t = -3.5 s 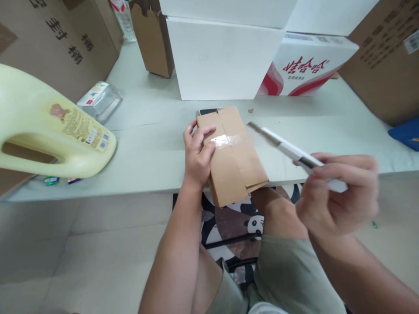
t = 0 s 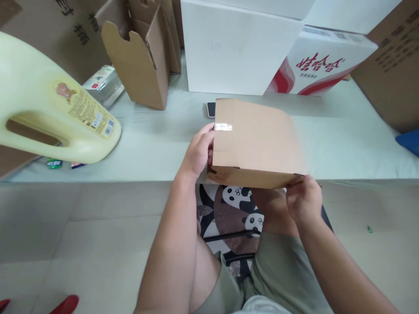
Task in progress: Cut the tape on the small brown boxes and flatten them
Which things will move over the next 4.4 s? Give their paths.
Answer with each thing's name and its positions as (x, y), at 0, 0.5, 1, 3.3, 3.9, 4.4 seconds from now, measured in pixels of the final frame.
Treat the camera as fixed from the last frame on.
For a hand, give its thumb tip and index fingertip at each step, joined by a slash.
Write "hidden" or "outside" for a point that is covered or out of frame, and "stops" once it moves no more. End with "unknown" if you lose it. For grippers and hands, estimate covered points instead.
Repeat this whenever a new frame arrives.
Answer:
small brown cardboard box: (257, 144) (267, 170) (253, 163) hidden hidden hidden
small brown cardboard box: (137, 56) (137, 56) (137, 56) (137, 56) (129, 56) (217, 140)
right hand: (295, 172)/(293, 176) (343, 186)/(322, 185) (337, 181)/(325, 178) unknown

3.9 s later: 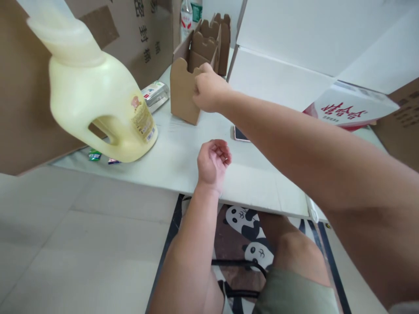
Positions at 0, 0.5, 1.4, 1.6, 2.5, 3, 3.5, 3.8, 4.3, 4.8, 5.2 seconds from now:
white utility knife: (312, 209) (312, 209) (312, 209) (312, 209) (312, 209) (312, 209) (312, 209) (312, 195) (330, 209) (397, 247) (365, 250)
small brown cardboard box: (189, 80) (260, 167) (279, 189) (274, 189) (302, 163) (293, 176) (282, 174) stops
left hand: (215, 138)/(223, 145) (191, 138)/(203, 142) (254, 147)/(240, 158) (254, 150)/(250, 142) (232, 140)/(238, 150) (259, 175)/(257, 185) (277, 167)/(275, 156) stops
right hand: (191, 81)/(199, 98) (325, 197)/(311, 208) (308, 203)/(312, 196) (322, 219)/(307, 203) (336, 243)/(350, 209) (323, 215)/(325, 191) (307, 203)/(296, 188) (308, 204)/(307, 195) (336, 217)/(324, 203) (388, 239)/(365, 222) (341, 231)/(330, 226)

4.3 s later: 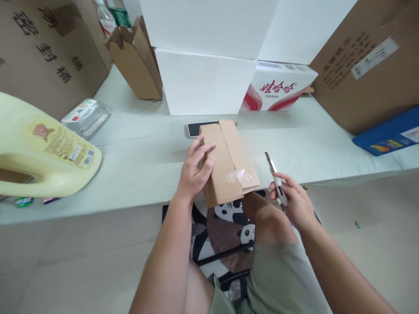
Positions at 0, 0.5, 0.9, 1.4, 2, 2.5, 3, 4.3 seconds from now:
white utility knife: (276, 180) (297, 199) (283, 209) (305, 230) (283, 175) (264, 158) (258, 162) (258, 162)
small brown cardboard box: (227, 162) (226, 163) (225, 163) (227, 163) (218, 150) (220, 150) (225, 150) (238, 172)
left hand: (213, 157)/(216, 147) (213, 157)/(216, 147) (214, 157)/(217, 147) (211, 156)/(214, 146) (198, 148)/(196, 140) (195, 148)/(194, 147) (209, 162)/(199, 143) unknown
right hand: (280, 185)/(272, 176) (287, 196)/(277, 186) (265, 200)/(257, 198) (283, 213)/(272, 210) (277, 176)/(276, 170) (257, 174)/(254, 160) (252, 170)/(250, 165) (289, 180)/(294, 178)

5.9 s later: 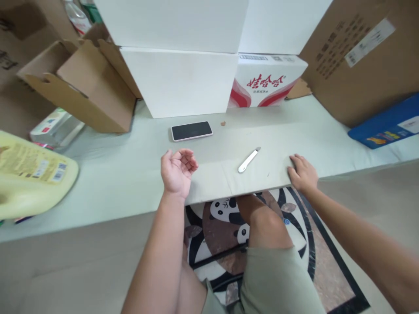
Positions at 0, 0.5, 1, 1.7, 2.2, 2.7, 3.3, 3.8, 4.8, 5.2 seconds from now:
small brown cardboard box: (84, 89) (84, 89) (88, 95) (202, 188) (217, 177) (217, 177) (218, 170) (214, 173) (221, 164) (217, 159)
left hand: (168, 147)/(187, 154) (113, 163)/(133, 167) (102, 165)/(123, 169) (60, 176)/(116, 175) (153, 167)/(167, 174) (157, 170)/(167, 185) (173, 172)/(163, 144) (163, 166)/(171, 160) (198, 180)/(195, 168) (210, 191)/(219, 177)
right hand: (288, 166)/(288, 157) (251, 152)/(249, 143) (61, 107)/(65, 102) (245, 210)/(237, 202) (244, 216)/(236, 187) (241, 206)/(230, 190) (238, 189)/(271, 159) (255, 193)/(260, 169) (231, 200)/(220, 200) (234, 194)/(223, 199)

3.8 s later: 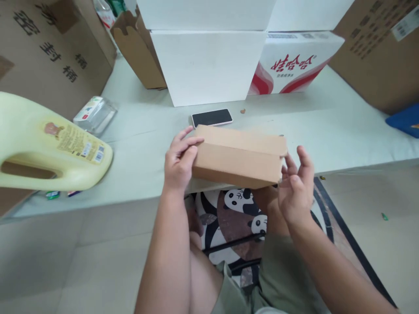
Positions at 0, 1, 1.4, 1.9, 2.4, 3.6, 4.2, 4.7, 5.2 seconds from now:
white utility knife: (269, 152) (269, 152) (269, 152) (271, 145) (267, 145) (326, 197) (335, 201) (356, 164) (269, 151)
small brown cardboard box: (238, 157) (248, 146) (244, 142) (242, 145) (241, 146) (261, 146) (260, 144) (255, 149) (225, 156)
left hand: (193, 146)/(201, 140) (226, 161)/(221, 150) (242, 169)/(246, 158) (253, 173)/(247, 159) (262, 178)/(247, 161) (294, 184)/(279, 162) (292, 181)/(276, 161) (282, 190)/(269, 167) (241, 197)/(207, 179)
right hand: (285, 175)/(291, 151) (262, 178)/(251, 179) (266, 173)/(254, 177) (266, 159)/(261, 150) (272, 158)/(263, 154) (340, 214)/(346, 224) (345, 214)/(354, 227) (371, 170)/(356, 163) (267, 167)/(260, 156)

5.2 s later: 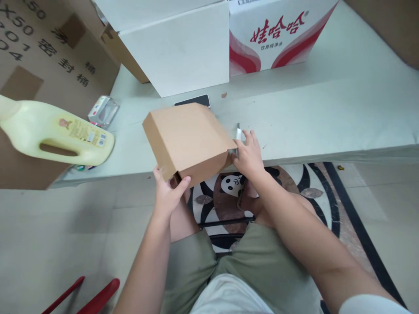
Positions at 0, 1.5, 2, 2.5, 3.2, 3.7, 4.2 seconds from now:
small brown cardboard box: (189, 142) (179, 179) (170, 164) (192, 148) (233, 110) outside hidden
left hand: (186, 177)/(167, 161) (148, 177)/(160, 184) (134, 173)/(142, 171) (140, 143)/(152, 139) (136, 136)/(149, 133) (140, 132)/(152, 134) (136, 132)/(149, 134)
right hand: (235, 152)/(230, 141) (229, 165)/(222, 166) (227, 158)/(223, 150) (238, 142)/(239, 142) (254, 137)/(262, 141) (418, 72)/outside (301, 127)/(306, 121)

